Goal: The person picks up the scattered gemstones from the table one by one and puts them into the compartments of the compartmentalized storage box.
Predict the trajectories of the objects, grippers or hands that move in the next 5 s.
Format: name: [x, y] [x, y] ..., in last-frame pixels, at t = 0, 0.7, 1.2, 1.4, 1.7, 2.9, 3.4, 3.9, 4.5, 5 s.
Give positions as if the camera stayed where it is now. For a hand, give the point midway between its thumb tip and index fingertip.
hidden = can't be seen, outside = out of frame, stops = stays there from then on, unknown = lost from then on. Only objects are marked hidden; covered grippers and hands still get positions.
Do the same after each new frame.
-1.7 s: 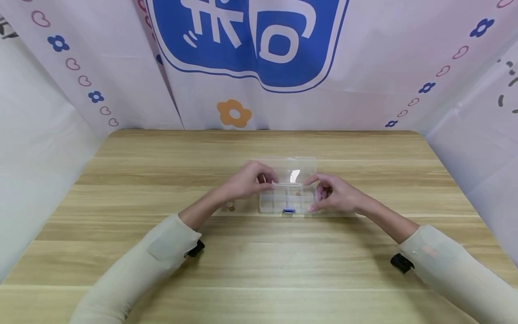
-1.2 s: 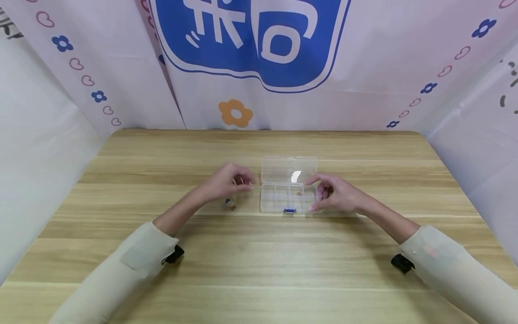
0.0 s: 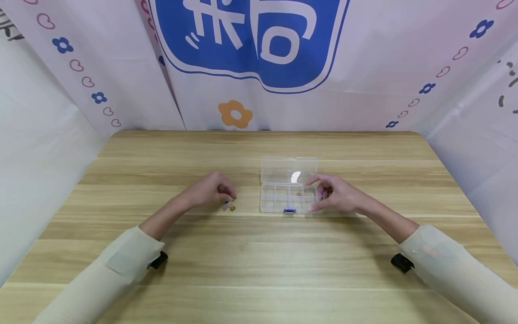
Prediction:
yellow gemstone: [234, 199] [233, 198] [234, 197] [237, 196] [240, 195] [261, 189] [267, 188] [272, 188] [275, 189] [280, 191]
left hand: [226, 199] [226, 199] [228, 196] [230, 195] [233, 193] [253, 188] [260, 189] [264, 189] [268, 189] [273, 191]

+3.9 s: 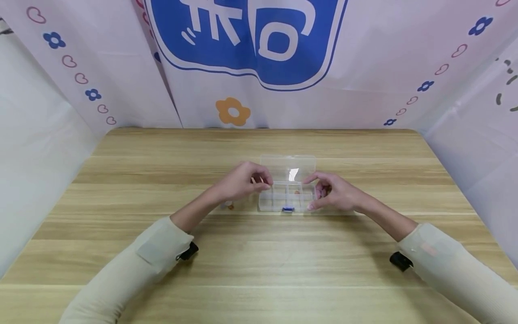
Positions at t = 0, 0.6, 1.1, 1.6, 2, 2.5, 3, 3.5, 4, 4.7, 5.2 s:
yellow gemstone: [270, 187] [273, 188] [278, 189] [283, 191] [284, 194] [288, 193] [293, 195] [297, 195] [299, 202] stops
left hand: [263, 188] [266, 188] [271, 190] [275, 191] [277, 194] [280, 194] [286, 196] [291, 195] [283, 193] [251, 192] [231, 194]

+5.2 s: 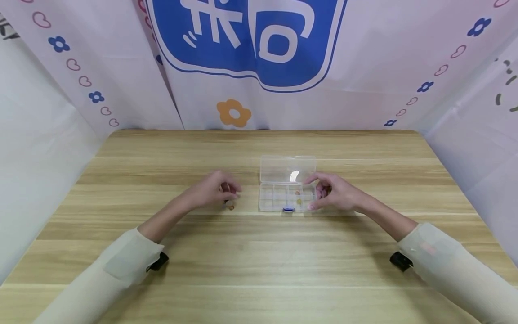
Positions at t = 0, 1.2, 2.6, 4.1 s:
blue gemstone: [226, 202] [226, 200] [229, 195] [235, 190]
left hand: [231, 195] [220, 202] [222, 197] [228, 190]

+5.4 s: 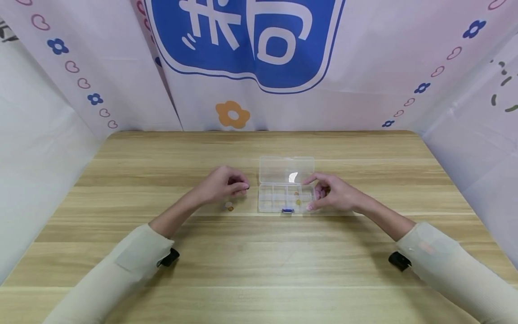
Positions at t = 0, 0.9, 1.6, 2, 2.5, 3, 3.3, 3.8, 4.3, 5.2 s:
blue gemstone: [248, 188] [261, 187] [271, 186] [276, 185] [278, 190] stops
left hand: [240, 189] [253, 188] [262, 187] [268, 187] [271, 185] [260, 186] [247, 189] [229, 197] [223, 206] [219, 208]

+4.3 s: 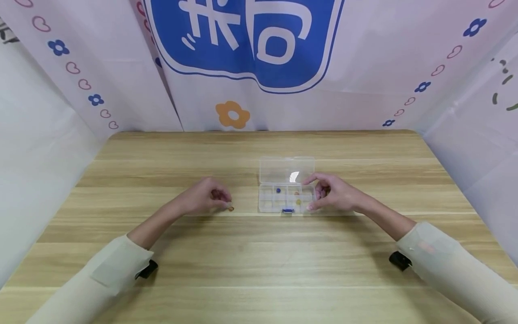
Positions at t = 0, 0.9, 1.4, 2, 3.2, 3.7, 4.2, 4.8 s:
clear gemstone: hidden [225, 208] [225, 205] [226, 199] [236, 191] [239, 191] [244, 192] [256, 191]
left hand: [223, 206] [220, 208] [218, 204] [220, 199] [228, 192] [232, 191] [238, 192] [249, 191]

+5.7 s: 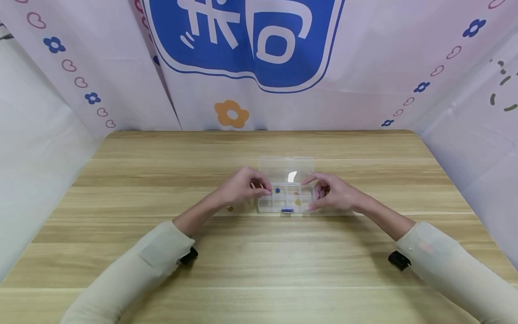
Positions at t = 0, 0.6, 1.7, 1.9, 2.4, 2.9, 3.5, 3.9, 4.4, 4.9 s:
clear gemstone: [270, 193] [279, 195] [278, 202] stops
orange gemstone: [230, 209] [230, 209] [230, 209] [230, 209] [230, 209] [231, 209] [233, 209] [235, 207] [234, 202] [235, 199]
left hand: [263, 194] [272, 195] [247, 193] [239, 194] [227, 201] [225, 210] [226, 210] [227, 207] [227, 201] [228, 199]

